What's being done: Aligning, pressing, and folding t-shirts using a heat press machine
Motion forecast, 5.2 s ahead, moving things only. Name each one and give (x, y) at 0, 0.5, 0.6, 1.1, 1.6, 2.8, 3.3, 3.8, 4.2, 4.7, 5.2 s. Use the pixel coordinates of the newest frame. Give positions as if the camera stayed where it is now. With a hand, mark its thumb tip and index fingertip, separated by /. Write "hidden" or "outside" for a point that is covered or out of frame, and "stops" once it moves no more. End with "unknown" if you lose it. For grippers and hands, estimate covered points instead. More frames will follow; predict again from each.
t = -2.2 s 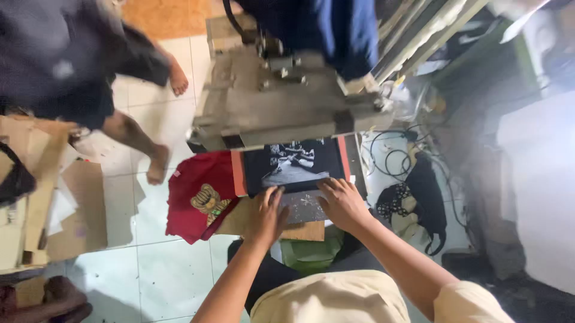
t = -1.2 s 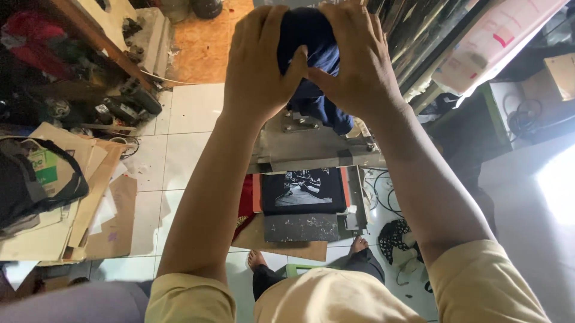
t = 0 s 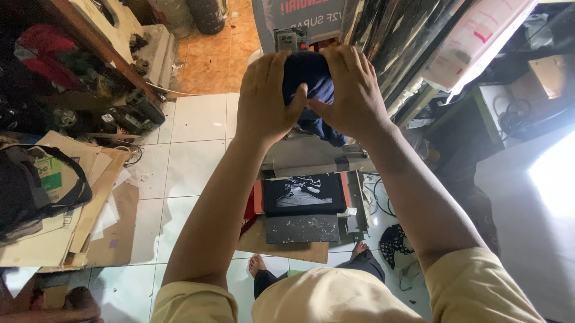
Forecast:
heat press handle wrapped in navy cloth: (307, 83) (311, 104) (310, 114) (308, 159) (306, 180) (308, 178) (308, 175) (306, 181) (298, 125) (303, 84) (306, 80)
left hand: (300, 83)/(286, 53) (307, 121)/(296, 90) (309, 134)/(298, 103) (306, 187)/(302, 173) (300, 208)/(299, 200) (301, 206)/(299, 199) (300, 206)/(299, 198) (301, 205)/(296, 192) (287, 119)/(281, 104) (283, 36)/(278, 23) (288, 24)/(283, 8)
right hand: (310, 97)/(322, 51) (313, 136)/(328, 87) (313, 148)/(328, 101) (328, 189)/(331, 175) (320, 199)/(318, 197) (318, 197)/(318, 197) (319, 199)/(318, 198) (322, 205)/(323, 191) (314, 119)/(319, 100) (313, 45)/(323, 17) (317, 37)/(329, 8)

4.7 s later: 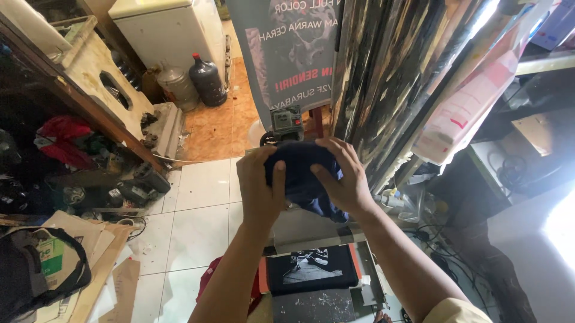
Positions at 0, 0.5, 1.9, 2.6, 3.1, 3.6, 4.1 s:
black t-shirt with photo print: hidden hidden (302, 222) (306, 233) (308, 244) stops
left hand: (282, 162)/(276, 150) (286, 153)/(280, 138) (256, 256)/(247, 247) (259, 286)/(243, 288) (259, 296)/(239, 293) (256, 258)/(251, 260) (257, 255)/(254, 256)
right hand: (312, 165)/(319, 141) (315, 158)/(323, 132) (356, 243)/(363, 232) (366, 271)/(375, 278) (368, 286)/(378, 289) (362, 250)/(368, 256) (356, 243)/(359, 248)

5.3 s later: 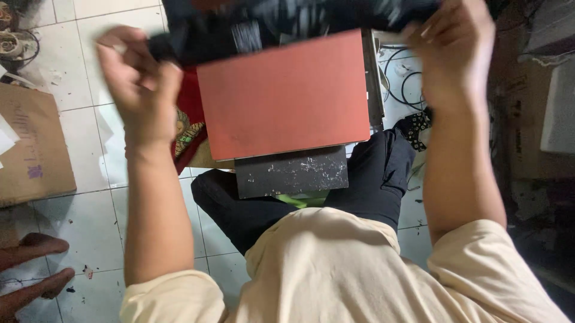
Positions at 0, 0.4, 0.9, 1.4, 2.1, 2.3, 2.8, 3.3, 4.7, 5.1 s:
black t-shirt with photo print: (287, 25) (289, 76) (291, 76) (292, 76) (291, 82) (293, 90) (291, 99) (281, 85) (288, 76) (290, 80)
left hand: (173, 63)/(139, 34) (236, 135)/(235, 116) (237, 137)/(239, 124) (238, 134)/(241, 128) (238, 139)/(240, 134) (241, 151)/(242, 148) (243, 159)/(246, 157) (217, 101)/(216, 93) (239, 113)/(234, 98) (231, 111)/(231, 105)
right hand: (409, 28)/outside (357, 123)/(353, 102) (353, 127)/(355, 111) (360, 122)/(361, 117) (356, 129)/(358, 125) (359, 143)/(362, 136) (363, 150)/(366, 143) (366, 82)/(367, 79) (361, 99)/(351, 85) (356, 103)/(353, 93)

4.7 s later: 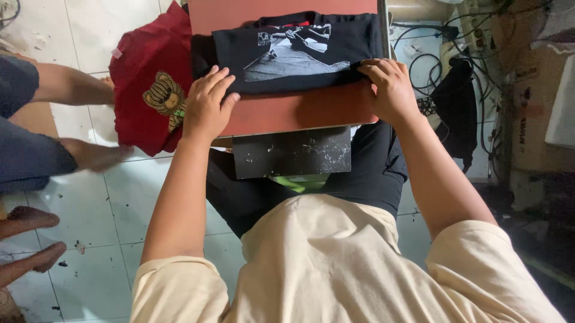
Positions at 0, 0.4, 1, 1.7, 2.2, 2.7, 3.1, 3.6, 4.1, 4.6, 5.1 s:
black t-shirt with photo print: (292, 56) (295, 60) (293, 68) (299, 80) (294, 102) (293, 122) (295, 126) (291, 132) (286, 144) stops
red t-shirt with teddy bear print: (151, 83) (151, 83) (151, 83) (151, 83) (151, 83) (151, 83) (151, 83) (151, 83) (151, 83) (149, 77) (89, 62)
left hand: (237, 95)/(232, 78) (229, 93)/(229, 85) (239, 95)/(228, 83) (213, 67)/(209, 57) (218, 89)/(212, 81) (230, 111)/(220, 104) (226, 113)/(219, 101) (268, 139)/(263, 114) (173, 115)/(165, 111) (158, 110)/(163, 114) (53, 113)/(52, 109)
right hand: (369, 85)/(360, 69) (364, 89)/(361, 78) (362, 95)/(366, 79) (374, 63)/(378, 57) (366, 83)/(362, 77) (367, 105)/(363, 98) (362, 108)/(363, 97) (320, 135)/(315, 115) (194, 87)/(191, 84) (203, 88)/(199, 86) (129, 25)/(116, 24)

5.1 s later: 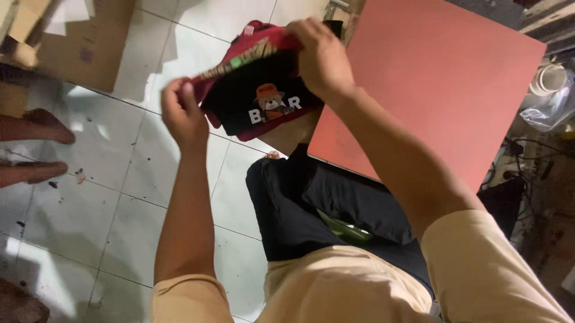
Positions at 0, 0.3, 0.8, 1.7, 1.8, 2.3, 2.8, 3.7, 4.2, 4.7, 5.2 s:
red t-shirt with teddy bear print: (244, 54) (316, 85) (488, 92) (421, 108) (421, 111) (466, 118) (531, 120) (434, 106) (428, 115) (435, 118) (425, 111)
left hand: (188, 87)/(188, 82) (220, 44)/(191, 41) (358, 73)/(380, 73) (333, 119)/(321, 108) (334, 120)/(323, 112) (357, 73)/(350, 67) (424, 35)/outside (332, 132)/(342, 125) (342, 99)/(337, 94) (383, 117)/(375, 108) (345, 107)/(355, 103)
right hand: (302, 38)/(289, 31) (429, 77)/(432, 63) outside (464, 173)/(469, 171) (477, 170)/(484, 170) (563, 163)/(563, 155) outside (465, 183)/(469, 172) (488, 164)/(488, 157) (464, 150)/(479, 145) (478, 163)/(476, 144)

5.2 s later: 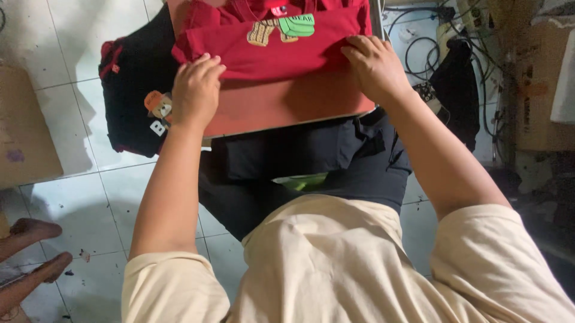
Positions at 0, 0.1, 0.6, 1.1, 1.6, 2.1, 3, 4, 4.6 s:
red t-shirt with teddy bear print: (277, 41) (277, 44) (290, 105) (291, 125) (285, 127) (288, 124) (294, 129) stops
left hand: (217, 77)/(223, 68) (217, 78)/(219, 71) (237, 140)/(232, 134) (252, 145)/(246, 126) (249, 138)/(236, 112) (250, 129)/(242, 110) (225, 108)/(191, 84) (223, 108)/(191, 81) (225, 81)/(213, 52)
right hand: (357, 62)/(345, 46) (352, 59)/(346, 49) (352, 132)/(354, 120) (330, 140)/(336, 116) (326, 132)/(323, 102) (330, 125)/(331, 107) (350, 98)/(369, 58) (347, 84)/(367, 47) (335, 62)/(338, 25)

